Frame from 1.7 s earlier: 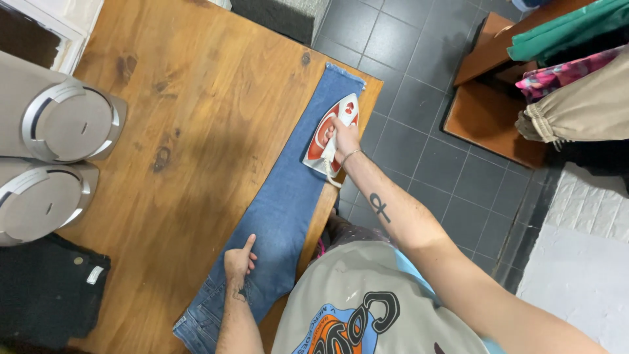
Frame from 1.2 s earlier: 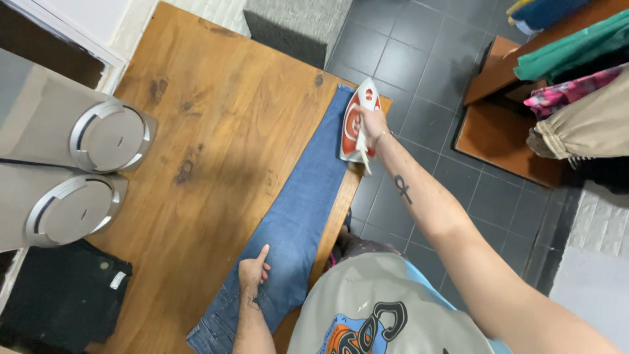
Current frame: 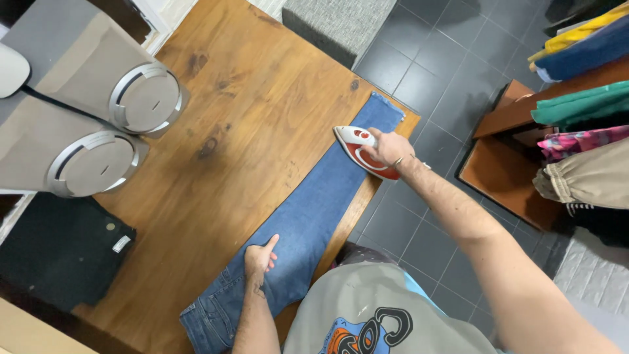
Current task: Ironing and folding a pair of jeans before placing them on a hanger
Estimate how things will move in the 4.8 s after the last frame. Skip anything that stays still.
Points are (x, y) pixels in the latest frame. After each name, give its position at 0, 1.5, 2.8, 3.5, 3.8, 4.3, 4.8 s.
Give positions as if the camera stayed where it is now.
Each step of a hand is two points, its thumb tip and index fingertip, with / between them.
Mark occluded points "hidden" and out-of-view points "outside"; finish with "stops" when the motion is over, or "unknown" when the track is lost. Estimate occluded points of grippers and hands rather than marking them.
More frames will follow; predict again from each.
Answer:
red and white iron: (367, 151) (388, 110) (332, 67) (307, 74) (301, 73) stops
left hand: (278, 237)/(276, 259) (278, 231)/(281, 258) (327, 245)/(323, 252) (331, 243)/(326, 251) (331, 243)/(327, 251) (329, 243)/(323, 250) (327, 235)/(322, 243)
right hand: (363, 148)/(367, 133) (385, 101)/(395, 94) (342, 77)/(340, 61) (319, 84)/(316, 68) (315, 80)/(310, 67) (336, 105)/(336, 89) (365, 165)/(352, 143)

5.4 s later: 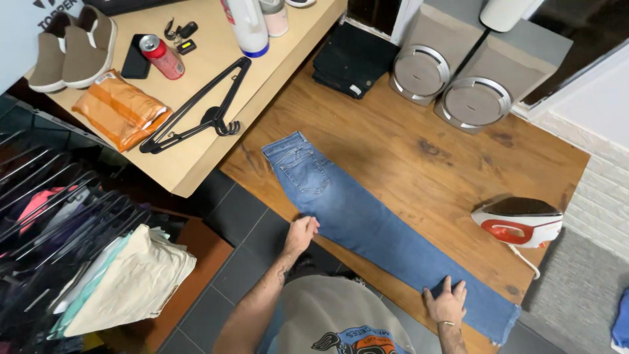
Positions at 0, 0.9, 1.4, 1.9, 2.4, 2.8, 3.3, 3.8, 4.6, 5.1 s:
black plastic hanger: (204, 108) (204, 108) (204, 108) (201, 103) (204, 92) (289, 139) (346, 215) (385, 218) (384, 209) (389, 205)
left hand: (314, 218)/(318, 227) (197, 134)/(197, 129) (185, 132)/(188, 128) (180, 132)/(187, 127) (191, 124)/(190, 123) (261, 195)/(262, 189) (309, 256)/(304, 256) (298, 246)/(299, 251) outside outside
right hand: (423, 287)/(448, 277) (369, 340)/(398, 336) outside outside (354, 318)/(368, 310) (289, 260)/(303, 231) (314, 245)/(320, 231) (364, 236)/(373, 232) (368, 230)/(377, 223) (373, 224)/(383, 221)

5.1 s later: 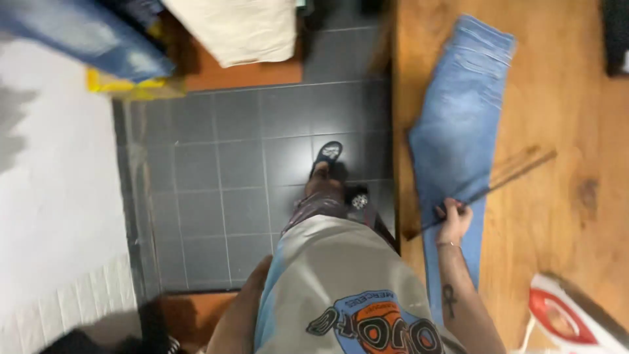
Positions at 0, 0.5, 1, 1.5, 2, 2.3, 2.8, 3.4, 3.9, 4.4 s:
blue jeans: (455, 157) (455, 157) (455, 157) (455, 157) (517, 166) (591, 127) (604, 141) (552, 164) (619, 140) (554, 168)
black plastic hanger: (479, 197) (473, 197) (498, 224) (490, 232) (488, 156) (492, 114) (499, 134) (488, 129) (478, 123) (485, 128)
left hand: (273, 275)/(274, 274) (281, 221)/(280, 222) (310, 184)/(307, 188) (393, 119)/(387, 109) (454, 41)/(431, 29) (481, 58)/(482, 44) (483, 135)/(501, 127) (477, 135)/(478, 137) (487, 116)/(471, 125) (495, 123)/(478, 132)
right hand: (451, 197)/(459, 203) (444, 199)/(452, 204) (465, 217)/(475, 221) (454, 221)/(468, 224) (473, 151)/(467, 156) (479, 110)/(471, 114) (487, 142)/(464, 137) (481, 151)/(464, 152) (540, 157)/(527, 152) (504, 155)/(499, 160)

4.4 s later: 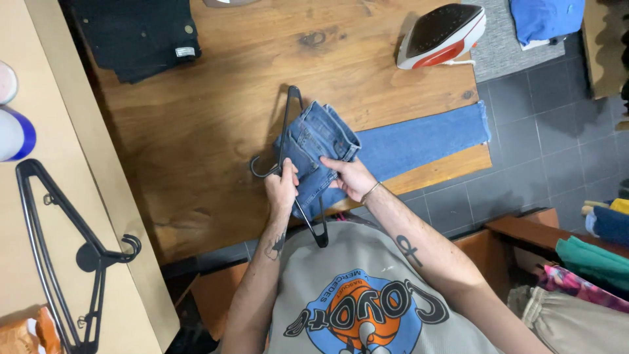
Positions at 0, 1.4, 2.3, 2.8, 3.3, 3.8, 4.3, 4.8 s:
blue jeans: (339, 155) (378, 155) (368, 160) (360, 158) (360, 158) (360, 158) (378, 152) (406, 164)
black plastic hanger: (293, 167) (298, 165) (297, 158) (283, 152) (284, 144) (299, 154) (307, 152) (401, 142)
left hand: (287, 161)/(297, 173) (293, 162)/(301, 171) (292, 152)/(298, 160) (279, 146)/(282, 158) (285, 135)/(289, 143) (295, 149)/(299, 151) (297, 142)/(302, 140) (404, 165)/(404, 171)
right hand: (319, 157)/(321, 150) (433, 158)/(431, 145) (437, 162)/(442, 173) (616, 167)/(614, 170) outside (456, 171)/(450, 159) (404, 165)/(418, 141) (405, 155)/(397, 120)

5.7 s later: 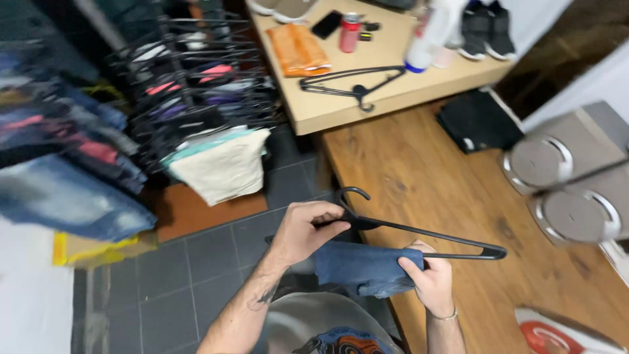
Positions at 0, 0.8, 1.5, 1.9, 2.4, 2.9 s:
blue jeans: (366, 267) (139, 303) (85, 272) (66, 246) (39, 212) (38, 196)
black plastic hanger: (378, 234) (71, 282) (23, 260) (15, 229) outside outside
left hand: (348, 225)/(340, 223) (14, 296)/(20, 287) outside outside outside outside
right hand: (399, 258)/(401, 259) (125, 283)/(136, 284) (82, 253)/(92, 256) (65, 230)/(71, 235) (44, 209)/(46, 208) (15, 173)/(13, 171)

